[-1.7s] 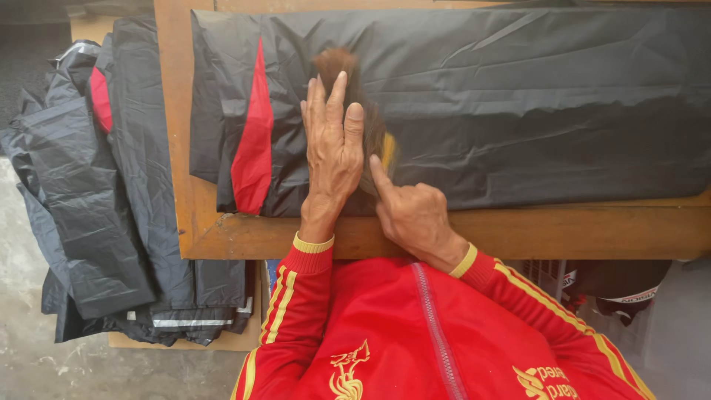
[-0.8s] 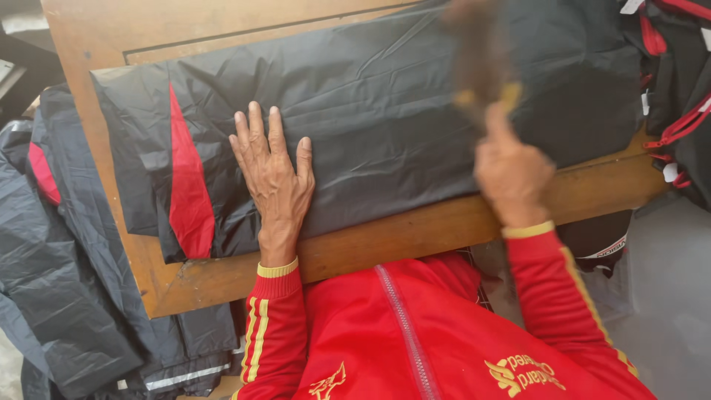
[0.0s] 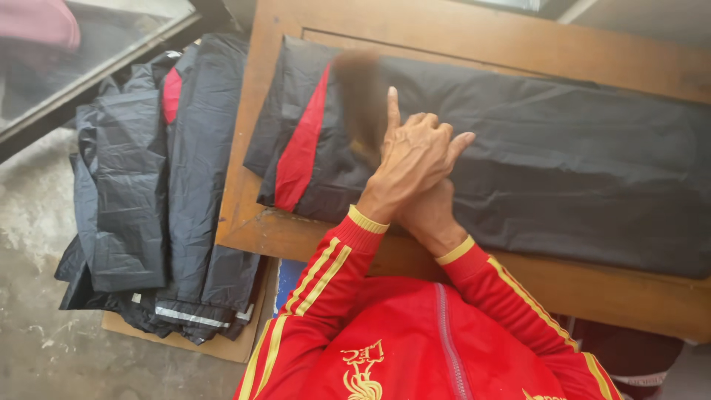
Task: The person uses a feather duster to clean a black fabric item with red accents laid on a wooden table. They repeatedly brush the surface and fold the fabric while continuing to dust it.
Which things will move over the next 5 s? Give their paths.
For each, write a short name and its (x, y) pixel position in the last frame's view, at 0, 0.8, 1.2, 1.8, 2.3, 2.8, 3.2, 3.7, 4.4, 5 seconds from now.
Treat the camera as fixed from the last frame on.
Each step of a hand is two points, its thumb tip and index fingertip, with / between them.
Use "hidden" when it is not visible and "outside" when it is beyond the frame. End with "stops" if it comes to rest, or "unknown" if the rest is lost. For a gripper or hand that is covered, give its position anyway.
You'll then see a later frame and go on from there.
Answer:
brown feather duster: (369, 128) (483, 109) (500, 124) (500, 124) (500, 124) (500, 124) (498, 119) (380, 184) (374, 196) (514, 119)
left hand: (470, 139)/(445, 138) (431, 137)/(417, 103) (405, 115)/(396, 81) (315, 67)/(302, 35) (311, 65)/(298, 32) (307, 65)/(298, 33) (343, 82)/(332, 44) (465, 139)/(470, 127) (500, 141)/(481, 116) (483, 164)/(478, 126)
right hand: (400, 208)/(406, 207) (472, 157)/(474, 126) (413, 139)/(431, 102) (394, 133)/(412, 100) (276, 100)/(294, 49) (357, 105)/(384, 62) (465, 163)/(491, 129) (393, 243)/(392, 218) (392, 234)/(391, 229) (472, 153)/(485, 127)

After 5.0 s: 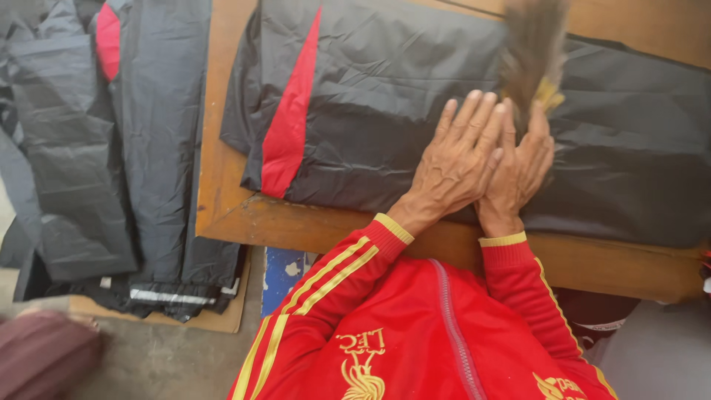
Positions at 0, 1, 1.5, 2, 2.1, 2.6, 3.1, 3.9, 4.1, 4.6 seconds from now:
brown feather duster: (530, 89) (532, 101) (384, 93) (394, 70) (446, 73) (495, 107) (444, 123) (520, 133) (536, 134) (556, 141)
folded black garment with red accent: (472, 124) (472, 124) (472, 124) (476, 127) (474, 135) (452, 139) (436, 130) (410, 124) (407, 118) (420, 121)
left hand: (504, 149)/(504, 105) (394, 141)/(382, 97) (387, 135)/(377, 94) (397, 135)/(368, 84) (381, 136)/(361, 87) (476, 142)/(473, 90) (446, 132)/(439, 94) (499, 162)/(524, 118) (525, 164)/(544, 116) (551, 175)/(565, 132)
right hand: (490, 134)/(510, 104) (518, 159)/(567, 125) (407, 163)/(396, 123) (426, 135)/(417, 98) (469, 140)/(475, 98) (521, 168)/(529, 126) (491, 184)/(487, 152) (559, 193)/(575, 162) (570, 192)/(588, 159) (589, 199)/(601, 166)

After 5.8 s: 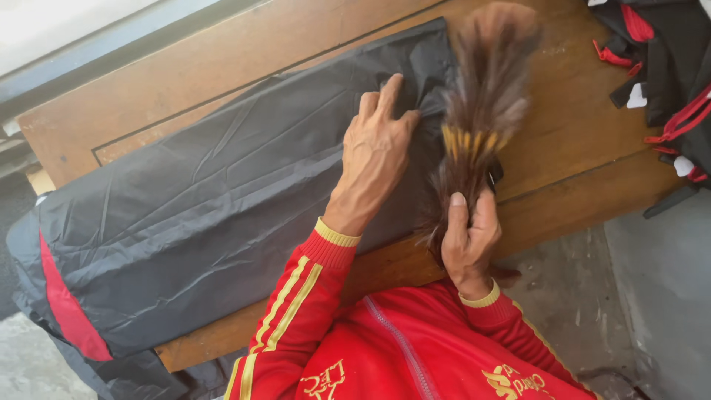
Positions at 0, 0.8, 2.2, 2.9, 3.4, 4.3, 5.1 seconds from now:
brown feather duster: (475, 139) (391, 136) (357, 146) (322, 164) (365, 169) (447, 195) (377, 150)
folded black garment with red accent: (270, 187) (268, 195) (281, 183) (291, 152) stops
left hand: (387, 131)/(403, 128) (313, 184)/(282, 151) (315, 172)/(286, 141) (328, 162)/(306, 133) (332, 156)/(305, 123) (422, 194)/(414, 154) (285, 196)/(257, 166)
right hand: (462, 197)/(472, 175) (417, 180)/(396, 156) (390, 196)/(374, 167) (360, 209)/(336, 187) (397, 220)/(383, 193) (469, 243)/(456, 219) (403, 193)/(384, 168)

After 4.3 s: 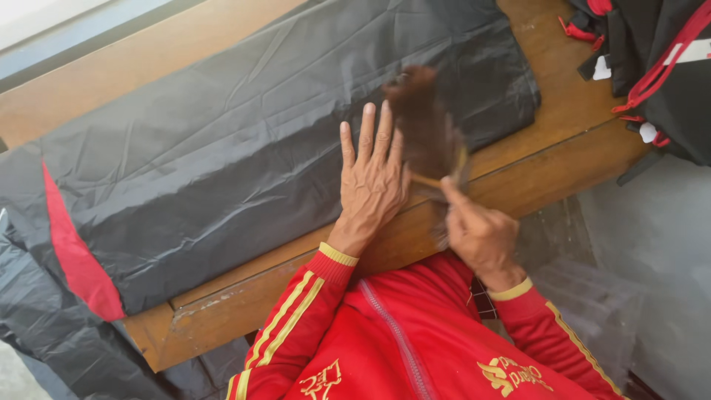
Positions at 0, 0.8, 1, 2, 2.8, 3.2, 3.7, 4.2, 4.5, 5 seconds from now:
brown feather duster: (435, 161) (366, 115) (383, 80) (381, 65) (280, 126) (323, 76) (238, 152) (242, 158) (241, 154) (121, 213)
folded black garment with red accent: (283, 144) (283, 144) (283, 144) (293, 129) (313, 118) stops
left hand: (411, 161)/(402, 120) (276, 166)/(247, 134) (277, 166)/(246, 134) (289, 158)/(257, 126) (268, 168)/(226, 138) (259, 171)/(220, 140) (264, 187)/(239, 165) (279, 203)/(249, 172) (268, 200)/(245, 171) (156, 252)/(131, 228)
right hand: (459, 207)/(445, 183) (393, 157)/(373, 133) (406, 126)/(392, 98) (400, 110)/(386, 82) (306, 177)/(284, 154) (336, 130)/(324, 99) (283, 183)/(262, 169) (247, 105)/(239, 73) stops

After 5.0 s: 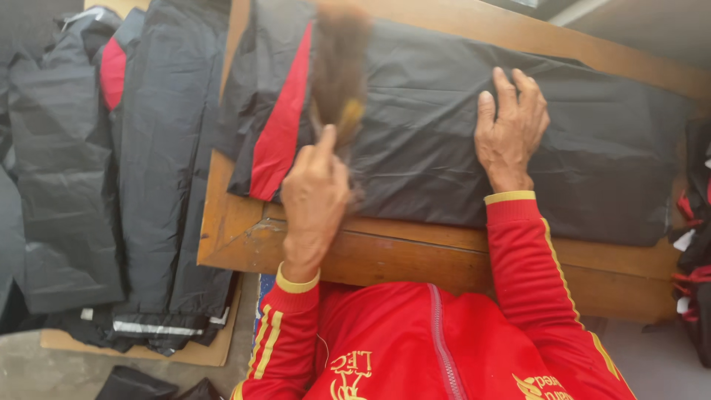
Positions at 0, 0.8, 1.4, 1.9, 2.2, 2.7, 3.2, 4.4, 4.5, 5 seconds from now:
brown feather duster: (337, 109) (310, 109) (479, 141) (472, 162) (467, 154) (485, 168) (520, 159) (596, 185) (634, 200) (570, 200)
folded black garment with red accent: (455, 131) (455, 131) (455, 131) (455, 131) (455, 131) (455, 131) (447, 139) (489, 142) stops
left hand: (334, 160)/(330, 126) (317, 158)/(312, 126) (346, 100)/(350, 67) (364, 110)/(357, 75) (487, 169)/(481, 126) (491, 183)/(487, 136) (459, 180)/(467, 138) (516, 198)/(518, 154) stops
right hand: (485, 96)/(499, 71) (431, 100)/(434, 65) (493, 174)/(496, 144) (475, 198)/(479, 168) (455, 207)/(490, 168) (494, 221)/(497, 183) (520, 208)/(532, 175) (587, 228)/(598, 198) (621, 237)/(635, 211) (566, 243)/(574, 211)

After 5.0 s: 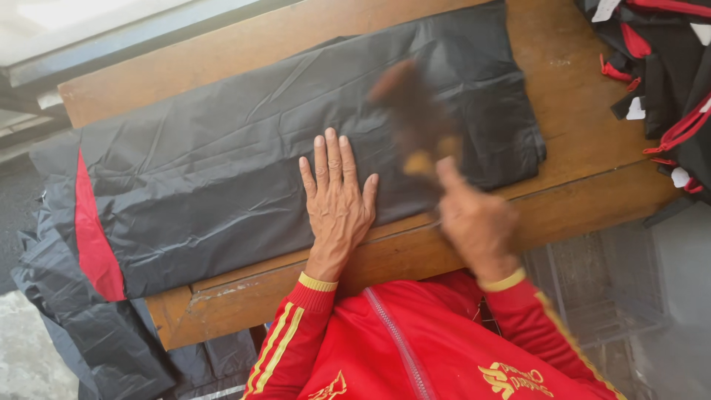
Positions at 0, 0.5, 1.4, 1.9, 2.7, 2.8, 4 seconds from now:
brown feather duster: (431, 150) (361, 134) (333, 88) (344, 117) (354, 169) (369, 170) (479, 119)
folded black garment with red accent: (302, 147) (289, 154) (279, 198) (290, 222) (306, 245) (319, 241) (273, 153)
left hand: (376, 175)/(344, 138) (341, 172)/(319, 137) (264, 172)/(230, 116) (239, 196)/(224, 150) (230, 238)/(220, 170) (220, 226)/(206, 182) (315, 242)/(279, 195)
right hand: (452, 194)/(440, 159) (389, 166)/(388, 148) (353, 122)/(365, 69) (360, 158)/(370, 108) (386, 191)/(380, 160) (412, 180)/(400, 152) (448, 158)/(480, 130)

